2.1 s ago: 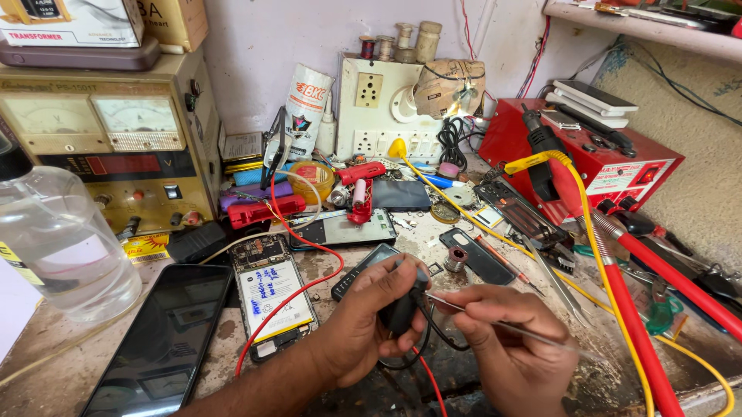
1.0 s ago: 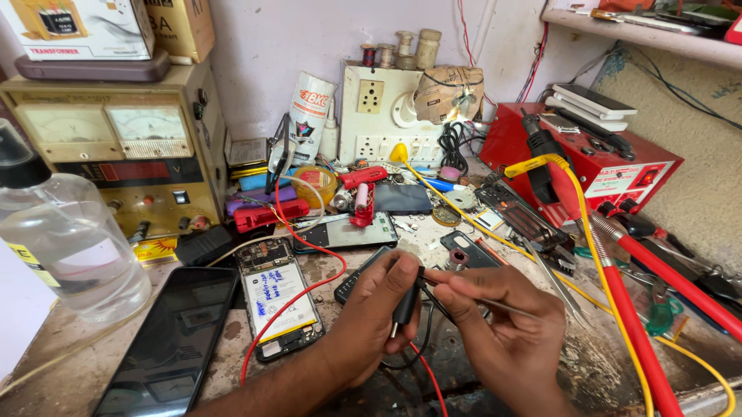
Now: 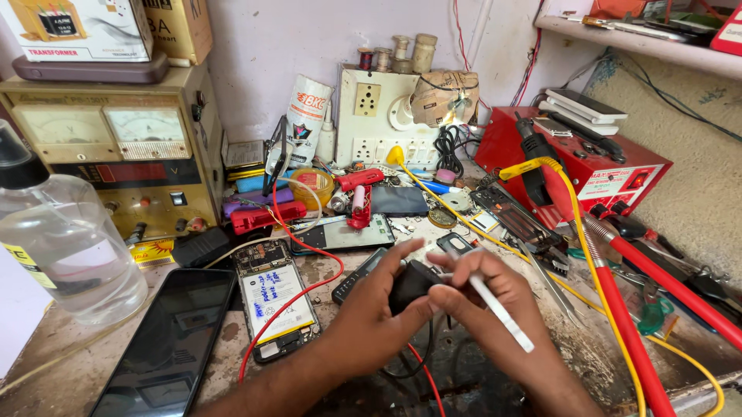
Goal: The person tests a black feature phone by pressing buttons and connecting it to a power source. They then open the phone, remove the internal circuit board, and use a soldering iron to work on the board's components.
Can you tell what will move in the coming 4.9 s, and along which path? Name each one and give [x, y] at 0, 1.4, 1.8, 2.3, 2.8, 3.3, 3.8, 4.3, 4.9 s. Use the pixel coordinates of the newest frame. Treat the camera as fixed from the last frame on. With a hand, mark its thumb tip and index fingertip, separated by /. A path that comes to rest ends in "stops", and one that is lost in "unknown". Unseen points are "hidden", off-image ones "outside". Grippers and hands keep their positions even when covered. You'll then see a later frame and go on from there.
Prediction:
metal tweezers: [494, 306] [553, 302] [534, 357] [526, 346] [545, 344] [545, 366] [493, 359] [478, 349] [477, 350]
black charger casing: [412, 290] [420, 310] [416, 303] [423, 307] [421, 304] [413, 298] [413, 297] [409, 305] [408, 309]
black charger end cap: [428, 273] hidden hidden [465, 303] [485, 314] [506, 302] [526, 297] stops
small green circuit board: hidden [432, 307] [427, 297] [434, 303] [435, 301] [424, 295] [417, 291] [415, 300] [415, 301]
black charger cable: [427, 345] [492, 307] [471, 315] [417, 363] [418, 361] [464, 320] [475, 308] [474, 284] [480, 289]
left hand: [435, 304]/[423, 242] [443, 340]/[441, 275] [442, 329]/[441, 292] [449, 337]/[450, 300] [442, 336]/[445, 295] [434, 321]/[424, 282] [433, 318]/[431, 282] [431, 323]/[431, 292] [441, 337]/[431, 305]
right hand: [443, 287]/[453, 288] [496, 283]/[526, 290] [471, 334]/[507, 328] [471, 312]/[499, 329] [484, 327]/[510, 326] [500, 316]/[488, 307] [460, 348]/[466, 330] [441, 342]/[446, 327] [432, 333]/[441, 319]

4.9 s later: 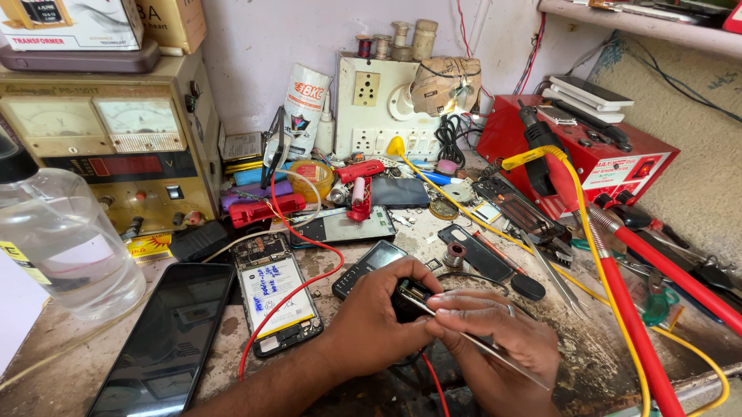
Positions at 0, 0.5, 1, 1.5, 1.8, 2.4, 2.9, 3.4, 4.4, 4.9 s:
metal tweezers: [478, 342] [474, 354] [470, 372] [524, 342] [481, 322] [536, 237] [538, 202] [552, 210] [565, 219] [557, 228]
black charger casing: [408, 301] [407, 299] [408, 296] [409, 300] [407, 299] [408, 273] [415, 217] hidden hidden hidden
small green circuit board: [415, 293] [415, 291] [418, 287] [420, 295] [415, 295] [456, 228] [465, 188] [477, 180] [487, 192] [482, 196]
black charger cable: [481, 280] [488, 285] [488, 288] [451, 295] [423, 345] [473, 295] [467, 273] [479, 254] stops
left hand: [441, 329]/[431, 296] [438, 325]/[433, 295] [439, 320]/[438, 293] [432, 325]/[428, 298] [429, 321]/[412, 279] [432, 292]/[402, 247] [437, 225]/[429, 178] [468, 194]/[469, 152] [478, 202]/[486, 165] [480, 196]/[488, 164]
right hand: [432, 325]/[441, 311] [427, 332]/[435, 307] [425, 333]/[432, 308] [476, 305]/[473, 272] [431, 321]/[446, 314] [485, 222]/[508, 226] [493, 189]/[517, 195] [503, 197]/[528, 200] [522, 214]/[523, 197] [507, 221]/[511, 199]

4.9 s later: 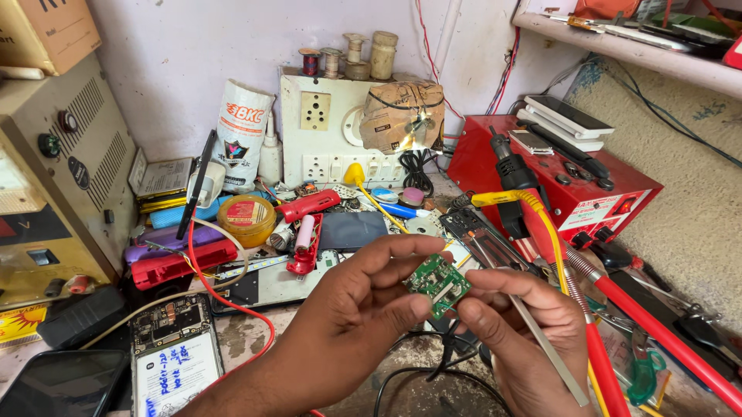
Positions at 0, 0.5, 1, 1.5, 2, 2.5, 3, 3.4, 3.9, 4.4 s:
metal tweezers: [532, 324] [524, 328] [523, 347] [516, 341] [518, 339] [526, 339] [521, 337] [519, 335] [525, 331] [528, 337]
small green circuit board: [437, 285] [430, 286] [428, 296] [436, 302] [431, 287] [434, 287] [430, 283] [429, 282] [423, 284] [430, 294]
left hand: [429, 307]/[443, 251] [431, 310]/[427, 258] [429, 315]/[416, 270] [422, 328]/[408, 273] [432, 322]/[413, 254] [435, 319]/[422, 246] [425, 307]/[436, 253] [420, 308]/[434, 259] [423, 306]/[430, 267] [431, 319]/[439, 265]
right hand: [470, 310]/[476, 279] [455, 316]/[463, 289] [451, 331]/[457, 300] [448, 330]/[469, 310] [451, 321]/[475, 314] [456, 328]/[487, 310] [450, 323]/[478, 304] [453, 317]/[476, 298] [461, 316]/[480, 299] [460, 318]/[487, 307]

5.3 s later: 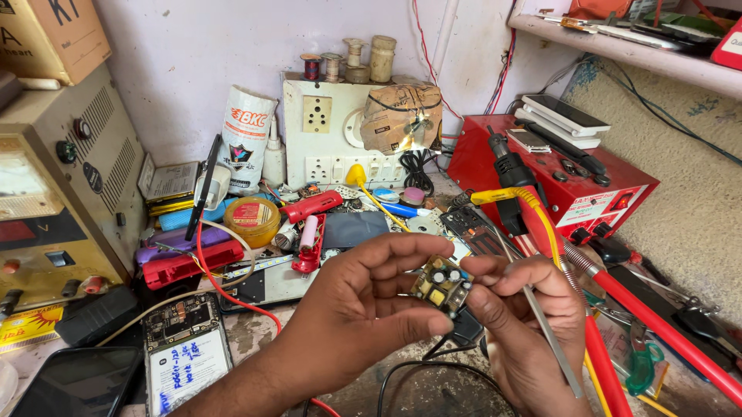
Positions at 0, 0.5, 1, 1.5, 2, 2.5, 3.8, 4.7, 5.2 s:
metal tweezers: [539, 316] [535, 316] [529, 322] [524, 318] [526, 316] [523, 323] [547, 321] [544, 331] [550, 331]
small green circuit board: [443, 286] [443, 289] [441, 287] [425, 268] [423, 276] [417, 276] [450, 299] stops
left hand: [434, 328]/[441, 253] [434, 322]/[445, 255] [433, 318]/[444, 255] [407, 267]/[412, 258] [410, 266]/[422, 255] [405, 256]/[416, 260] [423, 280]/[458, 265] [414, 279]/[452, 272] [422, 286]/[458, 274]
right hand: [479, 297]/[502, 285] [479, 299]/[498, 287] [461, 326]/[490, 294] [458, 316]/[481, 288] [462, 312]/[485, 292] [455, 341]/[487, 304] [480, 327]/[515, 310] [472, 332]/[512, 317] [478, 334]/[518, 328]

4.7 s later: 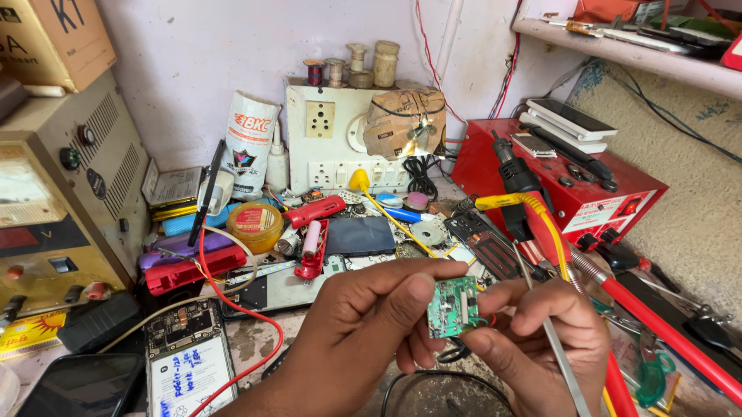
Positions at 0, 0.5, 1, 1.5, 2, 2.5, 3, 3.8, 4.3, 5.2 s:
metal tweezers: [553, 338] [559, 338] [538, 340] [552, 335] [549, 329] [560, 335] stops
small green circuit board: [453, 307] [457, 309] [441, 308] [451, 293] [449, 283] [459, 309] [464, 308] [459, 292] [457, 292] [464, 287]
black charger cable: [438, 373] [436, 373] [433, 373] [457, 375] [443, 374] stops
left hand: [420, 285]/[458, 278] [429, 292]/[465, 280] [427, 286]/[447, 279] [446, 340]/[456, 264] [437, 318]/[449, 244] [447, 344]/[458, 242] [459, 345]/[469, 268] [451, 320]/[461, 247] [431, 287]/[452, 267] [455, 326]/[460, 242]
right hand: [479, 339]/[520, 324] [485, 341]/[526, 335] [465, 341]/[500, 334] [478, 324]/[515, 316] [490, 319]/[510, 301] [492, 319]/[525, 310] [503, 322]/[536, 316] [494, 320]/[530, 312] [493, 320]/[522, 311] [492, 316]/[528, 308]

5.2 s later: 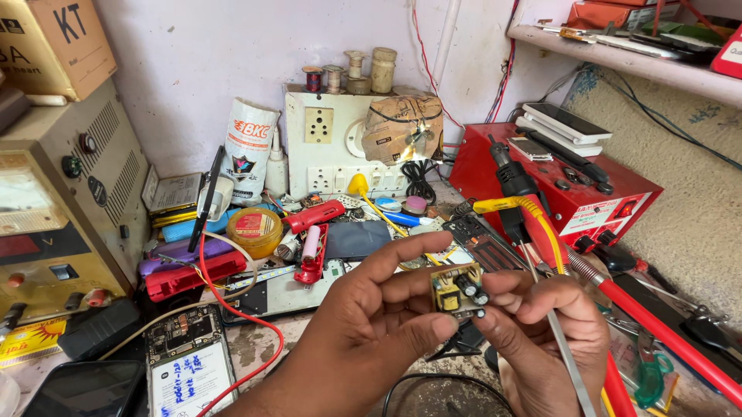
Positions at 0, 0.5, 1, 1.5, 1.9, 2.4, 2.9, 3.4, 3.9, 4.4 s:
metal tweezers: [559, 334] [549, 336] [555, 349] [542, 353] [551, 354] [559, 344] [546, 348] [535, 349] [541, 349] [548, 340]
small green circuit board: [459, 290] [451, 301] [460, 316] [455, 334] [461, 316] [475, 305] [462, 305] [450, 313] [454, 313] [466, 299]
black charger cable: [438, 375] [437, 377] [469, 381] [461, 376] [461, 378] [439, 377] [434, 379] [428, 373] [430, 373] [435, 373]
left hand: [450, 328]/[454, 245] [432, 294]/[448, 271] [469, 370]/[473, 289] [473, 362]/[465, 318] [474, 355]/[460, 283] [452, 335]/[440, 239] [418, 285]/[444, 288] [426, 286]/[434, 301] [423, 289]/[432, 299] [435, 314]/[445, 259]
right hand: [488, 318]/[523, 310] [479, 327]/[514, 318] [480, 342]/[521, 337] [471, 352]/[508, 356] [478, 346]/[517, 351] [484, 340]/[526, 338] [462, 339]/[511, 337] [454, 345]/[500, 342] [457, 350]/[508, 346] [466, 335]/[519, 324]

